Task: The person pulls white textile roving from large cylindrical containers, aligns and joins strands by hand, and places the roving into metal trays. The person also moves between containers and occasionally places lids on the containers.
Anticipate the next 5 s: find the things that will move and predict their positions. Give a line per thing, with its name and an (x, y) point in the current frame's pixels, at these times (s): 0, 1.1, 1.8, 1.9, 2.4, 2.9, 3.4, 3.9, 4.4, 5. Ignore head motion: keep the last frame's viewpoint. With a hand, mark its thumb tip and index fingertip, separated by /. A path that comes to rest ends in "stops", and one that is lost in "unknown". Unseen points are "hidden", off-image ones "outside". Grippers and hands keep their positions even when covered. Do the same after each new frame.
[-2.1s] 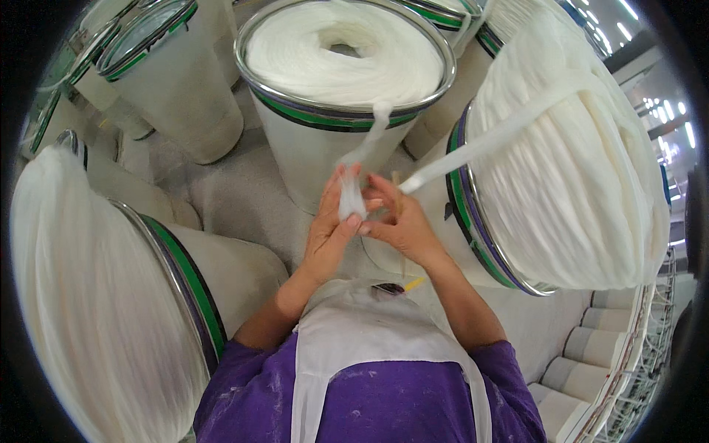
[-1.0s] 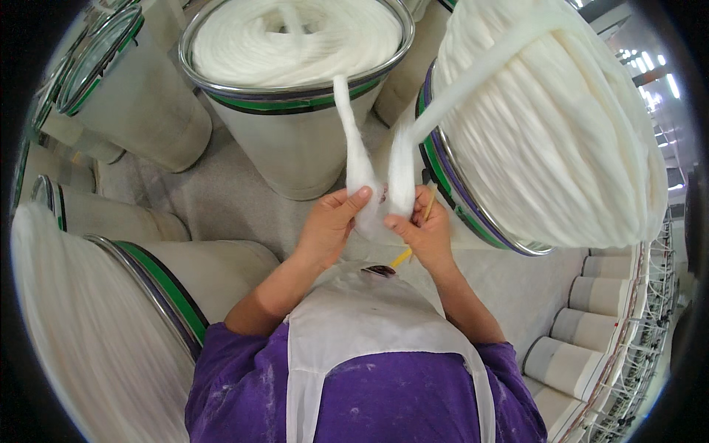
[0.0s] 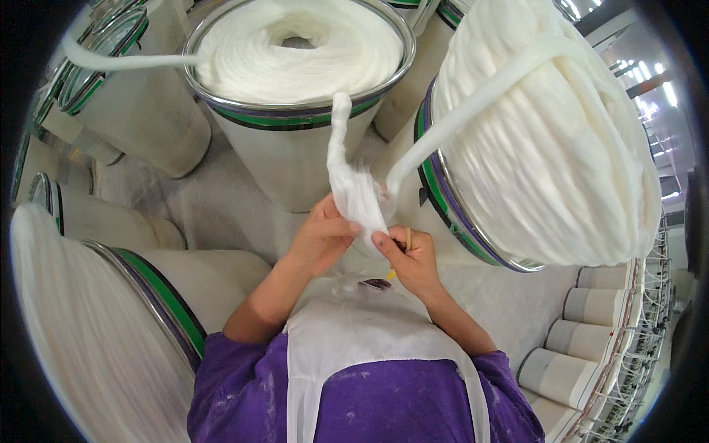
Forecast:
thin wooden stick: (409, 241) (402, 226) (420, 216) (426, 220) (420, 225) (417, 236) (409, 267) (428, 294) (309, 425) outside
long white roving strand: (438, 135) (464, 102) (485, 95) (483, 93) (459, 100) (463, 107) (449, 142) (458, 350) (458, 350) hidden
short white roving end: (341, 161) (345, 146) (346, 143) (339, 139) (320, 139) (313, 135) (317, 143) (321, 186) (321, 186) hidden
left hand: (358, 209)/(369, 188) (371, 181)/(377, 175) (365, 175)/(372, 159) (363, 175)/(371, 156) (349, 160)/(358, 136) (336, 144)/(349, 135) (318, 151)/(348, 162) (315, 292)/(312, 282) (272, 419)/(265, 407) outside
right hand: (376, 239)/(379, 253) (392, 270)/(396, 244) (442, 239)/(455, 236) (445, 237)/(459, 237) (427, 237)/(439, 234) (417, 242)/(427, 236) (424, 275)/(431, 276) (465, 298)/(467, 294) (305, 429)/(302, 424) outside

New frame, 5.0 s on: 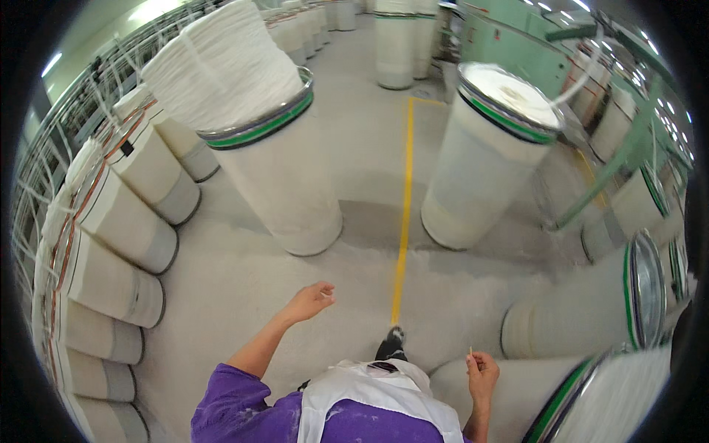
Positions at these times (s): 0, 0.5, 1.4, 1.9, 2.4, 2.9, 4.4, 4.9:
can heaped with white roving: (271, 150) (271, 150) (252, 121) (293, 97) (342, 70) (368, 57) (434, 75) (453, 77)
can with low roving coil: (485, 150) (485, 150) (485, 150) (485, 150) (485, 150) (485, 150) (550, 126) (558, 117)
left hand: (332, 300)/(330, 288) (235, 176)/(227, 163) (223, 137)/(213, 128) (287, 122)/(278, 116) (341, 83)/(336, 79) (342, 64)/(336, 63) (440, 64)/(441, 60) (452, 61)/(451, 57)
right hand: (469, 356)/(471, 357) (347, 148)/(343, 153) (296, 97)/(303, 100) (363, 64)/(364, 67) (387, 62)/(389, 63) (396, 53)/(397, 56) (533, 89)/(533, 94) (542, 89)/(543, 97)

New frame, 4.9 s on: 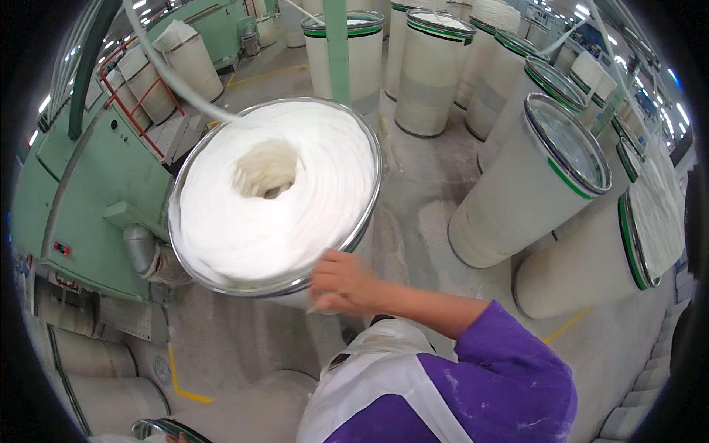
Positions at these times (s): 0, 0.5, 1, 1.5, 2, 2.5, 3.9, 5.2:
can heaped with white roving: (211, 426) outside stops
short white roving end: hidden hidden hidden hidden hidden hidden (335, 278) (290, 237)
left hand: (179, 433)/(165, 429) (187, 372)/(172, 363) (201, 268)/(190, 267) (223, 378)/(220, 373) (289, 279)/(286, 274) (285, 254)/(281, 247) (259, 257)/(259, 240) unknown
right hand: (313, 304)/(322, 294) (414, 281)/(409, 278) (400, 202)/(389, 194) (362, 270)/(341, 256) (349, 261)/(323, 229) (337, 246)/(333, 239) (370, 277)/(368, 269) (325, 235)/(323, 226)

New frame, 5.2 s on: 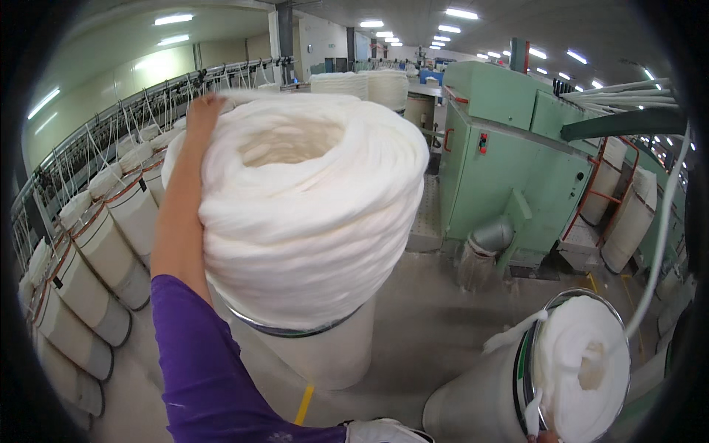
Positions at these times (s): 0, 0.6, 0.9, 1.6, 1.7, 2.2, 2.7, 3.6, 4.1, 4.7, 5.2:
thin wooden stick: hidden hidden hidden hidden hidden hidden hidden hidden hidden (592, 420) (605, 411)
long white roving strand: (260, 96) (561, 368) (484, 313) (382, 244) (384, 244) (471, 368) (506, 376) (501, 369) (501, 384) (440, 380) (438, 360)
short white roving end: (534, 415) (528, 411) (526, 416) (540, 418) (539, 418) (554, 418) (567, 442) outside (557, 440) (548, 406) (542, 409)
left hand: (223, 101)/(222, 104) outside (466, 198)/(434, 192) (403, 324)/(384, 294) (420, 295)/(406, 275) (516, 411)/(527, 411) (529, 431)/(547, 400) (546, 424)/(557, 401) (567, 434)/(578, 419) outside/(567, 441) outside
right hand: (531, 441)/(537, 438) (536, 439)/(536, 438) (536, 442)/(537, 439) (542, 442)/(539, 441) outside/(539, 442) (558, 438)/(544, 440) outside outside unknown

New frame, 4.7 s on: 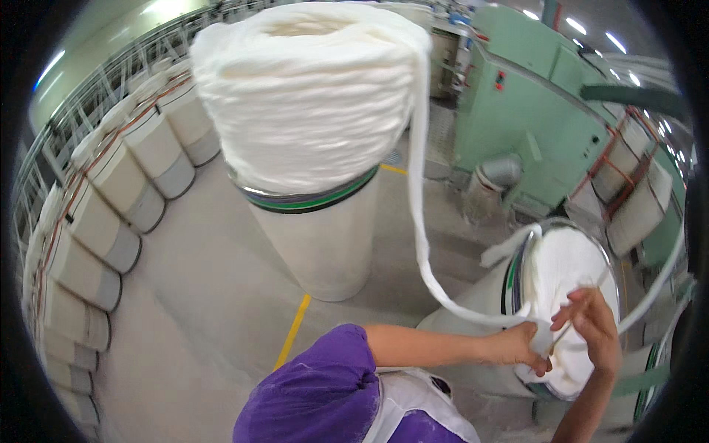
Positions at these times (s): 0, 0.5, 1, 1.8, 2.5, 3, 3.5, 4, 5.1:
thin wooden stick: (575, 317) (589, 319) (589, 314) (595, 328) (594, 342) (604, 385) (567, 430) outside hidden
long white roving strand: (421, 238) (419, 219) (445, 243) (478, 242) (503, 231) (472, 218) (480, 238) (496, 361) (496, 361)
short white roving end: (530, 312) (523, 315) (520, 317) (525, 311) (508, 327) (521, 358) (529, 359) (520, 380) (520, 380)
left hand: (541, 372)/(548, 356) (542, 376)/(549, 374) (542, 371)/(557, 367) (553, 373)/(553, 382) (551, 381)/(543, 388) (557, 322)/(561, 356) (547, 327)/(558, 355) (423, 302)/(430, 308) outside
right hand: (578, 313)/(572, 304) (568, 339)/(580, 327) (565, 338)/(572, 331) (577, 344)/(580, 340) (581, 347)/(586, 341) (608, 376)/(606, 372) (545, 371)/(534, 375) (551, 441)/(546, 436) unknown

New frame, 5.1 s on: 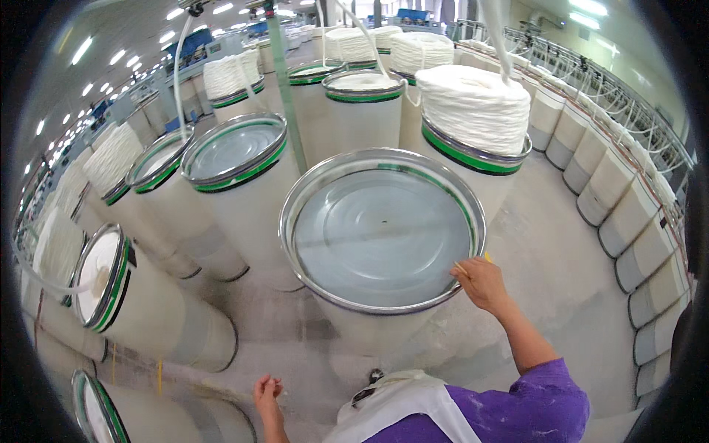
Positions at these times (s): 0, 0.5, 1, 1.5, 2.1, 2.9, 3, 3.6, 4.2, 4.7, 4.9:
thin wooden stick: (461, 269) hidden hidden hidden (520, 292) (549, 258) (550, 258) (564, 257) (591, 244) (585, 244) (583, 239)
empty can with metal plate: (382, 244) (372, 234) (382, 268) (464, 267) (532, 263) (540, 259) (540, 258) (549, 255) (567, 217) stops
empty can with metal plate: (244, 188) (244, 188) (244, 188) (265, 192) (305, 212) (336, 244) (337, 246) (426, 254) (495, 278) (523, 302) (530, 301)
left hand: (273, 381)/(271, 376) (305, 286)/(285, 260) (331, 203)/(330, 181) (239, 176)/(237, 172) (291, 180)/(285, 173) (365, 292)/(363, 280) (359, 308)/(358, 295) (441, 339)/(457, 316) (519, 363)/(539, 347) (559, 368)/(568, 349) (570, 361)/(576, 342)
right hand: (453, 274)/(460, 277) (450, 311)/(455, 322) (341, 373)/(351, 380) (421, 328)/(425, 342) (520, 287)/(520, 300) (548, 259)/(548, 268) (549, 259)/(549, 268) (563, 260)/(561, 268) (589, 242)/(587, 251) (583, 246)/(581, 253) (582, 241)/(580, 245)

